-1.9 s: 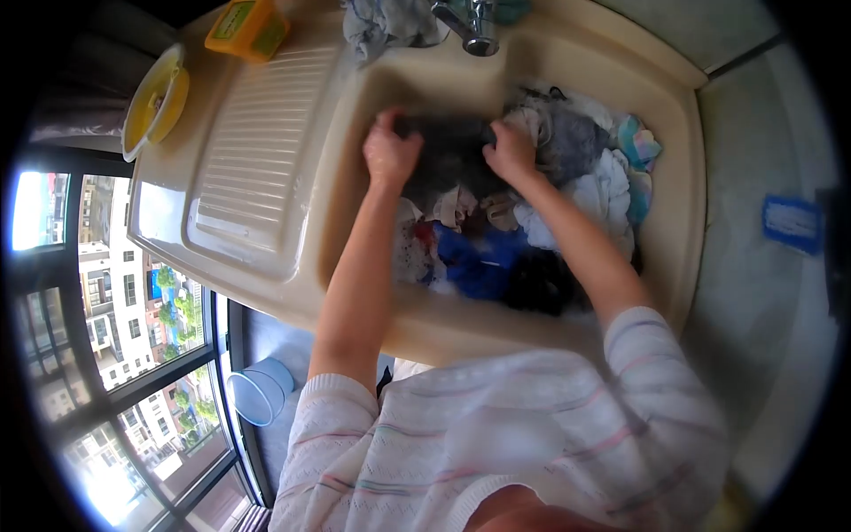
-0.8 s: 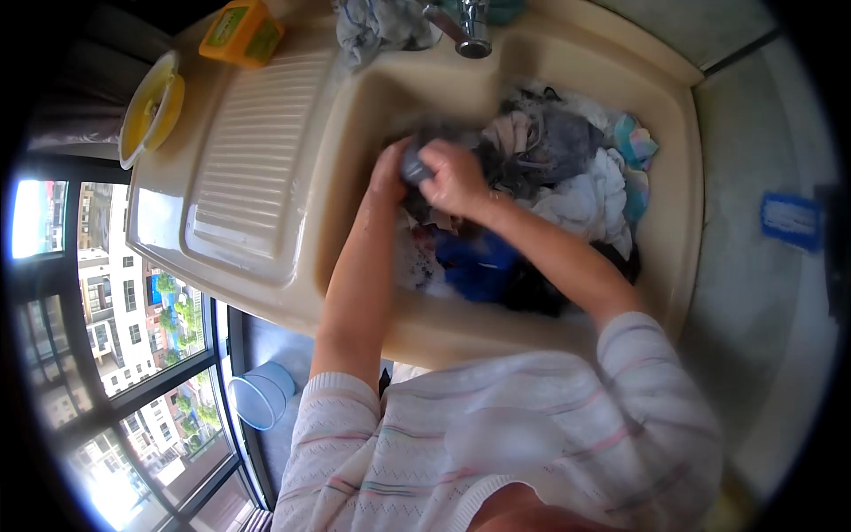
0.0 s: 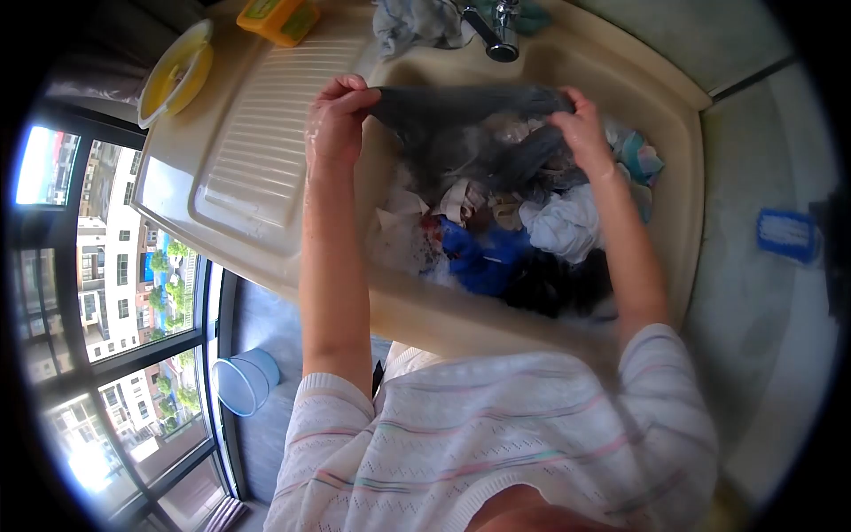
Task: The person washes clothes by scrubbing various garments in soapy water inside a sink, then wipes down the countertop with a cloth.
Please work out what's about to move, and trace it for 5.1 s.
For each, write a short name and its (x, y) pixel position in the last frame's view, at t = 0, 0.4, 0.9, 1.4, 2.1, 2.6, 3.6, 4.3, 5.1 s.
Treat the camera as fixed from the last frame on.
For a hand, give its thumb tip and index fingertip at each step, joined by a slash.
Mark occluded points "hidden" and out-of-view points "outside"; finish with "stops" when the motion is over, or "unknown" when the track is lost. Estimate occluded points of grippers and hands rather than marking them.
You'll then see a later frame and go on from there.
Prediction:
dark gray garment: (465, 120) (468, 150) (473, 152) (458, 149) (460, 151) (452, 155) (457, 162) (470, 151) (489, 148)
left hand: (372, 95)/(361, 86) (422, 169)/(428, 162) (430, 149)/(426, 151) (447, 193)/(442, 184) (421, 120)/(417, 114) (445, 138)/(447, 128) (463, 144)/(464, 139) (468, 138)/(469, 138) (484, 162)/(477, 160)
right hand: (551, 117)/(544, 97) (517, 141)/(510, 121) (524, 121)/(519, 111) (500, 166)/(496, 151) (499, 137)/(506, 138) (477, 160)/(484, 154) (448, 166)/(458, 160) (457, 153)/(457, 138) (513, 127)/(505, 124)

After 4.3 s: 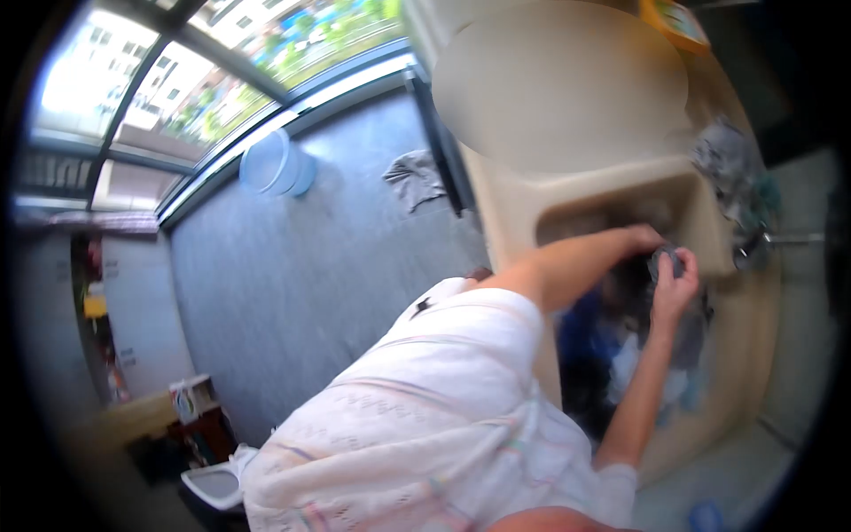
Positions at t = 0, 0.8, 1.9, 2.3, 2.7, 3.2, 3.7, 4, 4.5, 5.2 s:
dark gray garment: (661, 263) (656, 269) (650, 283) (655, 290) (645, 280) (653, 290) (646, 287) (678, 310) (654, 286) (661, 269)
left hand: (665, 254)/(662, 252) (652, 276)/(647, 267) (651, 262)/(649, 256) (685, 252)/(681, 249) (649, 264)/(646, 258) (683, 249)/(683, 246) (667, 261)/(671, 256) (659, 283)/(662, 277) (650, 269)/(655, 263) (677, 250)/(676, 251)
right hand: (663, 258)/(672, 250) (677, 277)/(674, 268) (668, 298)/(673, 289) (680, 263)/(686, 263) (658, 287)/(664, 285) (679, 270)/(678, 271) (666, 295)/(670, 291) (726, 313)/(726, 305) (680, 296)/(688, 284) (673, 253)/(676, 253)

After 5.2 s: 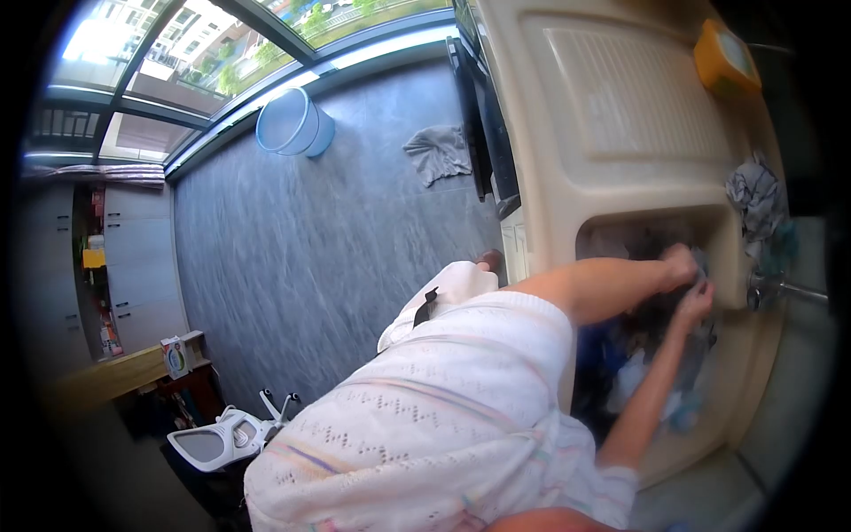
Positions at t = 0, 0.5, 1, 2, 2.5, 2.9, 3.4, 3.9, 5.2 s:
dark gray garment: (678, 290) (673, 325) (664, 298) (667, 294) (672, 283) (652, 282) (670, 276) (650, 235) (671, 280)
gray underwear: hidden hidden hidden (686, 370) (686, 370) (686, 370) (686, 370) (653, 292) (663, 320)
left hand: (696, 276)/(694, 275) (687, 329)/(700, 310) (672, 286)/(674, 277) (692, 277)/(689, 275) (678, 268)/(681, 274) (667, 281)/(662, 268) (688, 262)/(698, 250) (641, 272)/(645, 254) (678, 298)/(673, 304)
right hand: (692, 277)/(694, 277) (702, 314)/(708, 298) (678, 315)/(686, 308) (689, 299)/(687, 305) (687, 282)/(686, 280) (660, 307)/(666, 306) (685, 322)/(697, 320) (654, 347)/(659, 348) (689, 297)/(688, 298)

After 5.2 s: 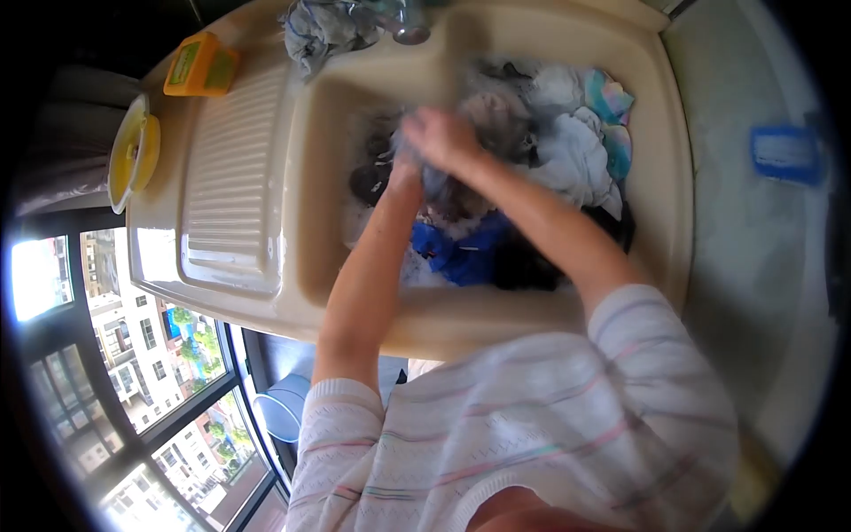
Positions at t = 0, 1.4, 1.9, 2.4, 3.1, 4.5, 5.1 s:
gray underwear: (439, 166) (485, 134) (462, 140) (481, 149) (504, 144) (458, 131) (478, 155)
left hand: (423, 137)/(434, 139) (455, 172)/(446, 156) (411, 173)/(391, 157) (375, 188)/(372, 188) (420, 178)/(402, 160) (455, 142)/(450, 138) (445, 138)/(451, 144)
right hand: (408, 134)/(417, 129) (520, 114)/(524, 95) (548, 133)/(554, 101) (592, 102)/(570, 88) (582, 83)/(574, 70) (488, 132)/(497, 129) (483, 117)/(482, 110)

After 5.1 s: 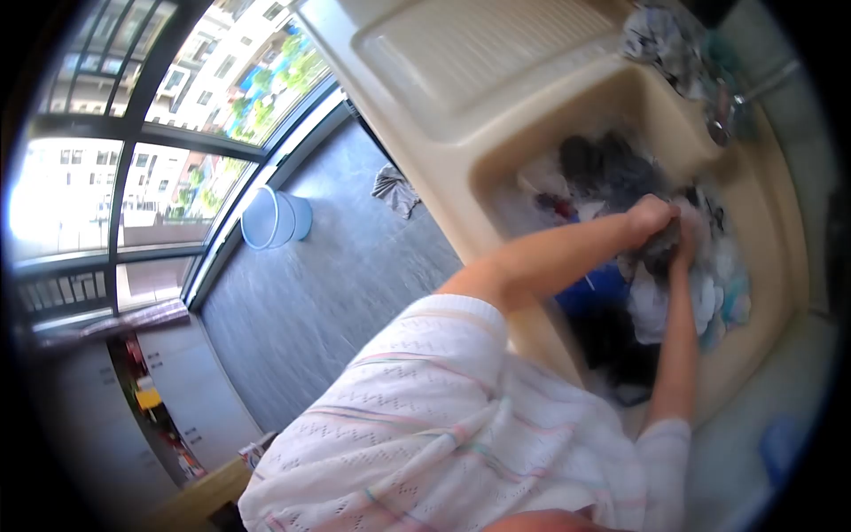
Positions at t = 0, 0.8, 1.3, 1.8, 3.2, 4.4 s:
gray underwear: (657, 237) (658, 244) (642, 228) (650, 225) (665, 244) (651, 226)
left hand: (671, 210)/(664, 215) (661, 225)/(655, 205) (661, 205)/(660, 200) (661, 224)/(648, 205) (658, 243)/(665, 229) (638, 247)/(635, 234)
right hand: (676, 219)/(678, 214) (687, 221)/(680, 218) (654, 216)/(658, 213) (665, 238)/(674, 234) (694, 231)/(704, 223) (675, 243)/(687, 243)

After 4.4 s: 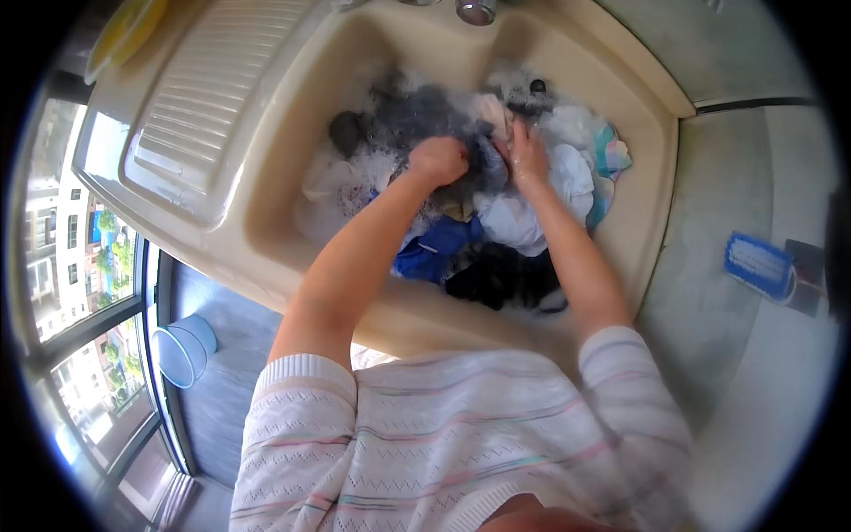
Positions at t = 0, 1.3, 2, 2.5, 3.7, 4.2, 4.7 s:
gray underwear: (459, 140) (430, 113) stops
small black garment: (529, 98) (529, 98) (514, 98) (450, 140) (487, 110) stops
white cloth: (572, 126) (572, 126) (572, 126) (572, 126) (576, 123) (630, 168) (643, 132)
left hand: (466, 163)/(457, 153) (498, 185)/(487, 158) (464, 147)/(452, 145) (431, 113)/(439, 117) (494, 170)/(494, 154) stops
right hand: (504, 134)/(518, 125) (499, 147)/(504, 146) (514, 101)/(515, 105) (441, 127)/(457, 123) (549, 130)/(552, 131) (667, 127)/(659, 142) (664, 105)/(664, 104)

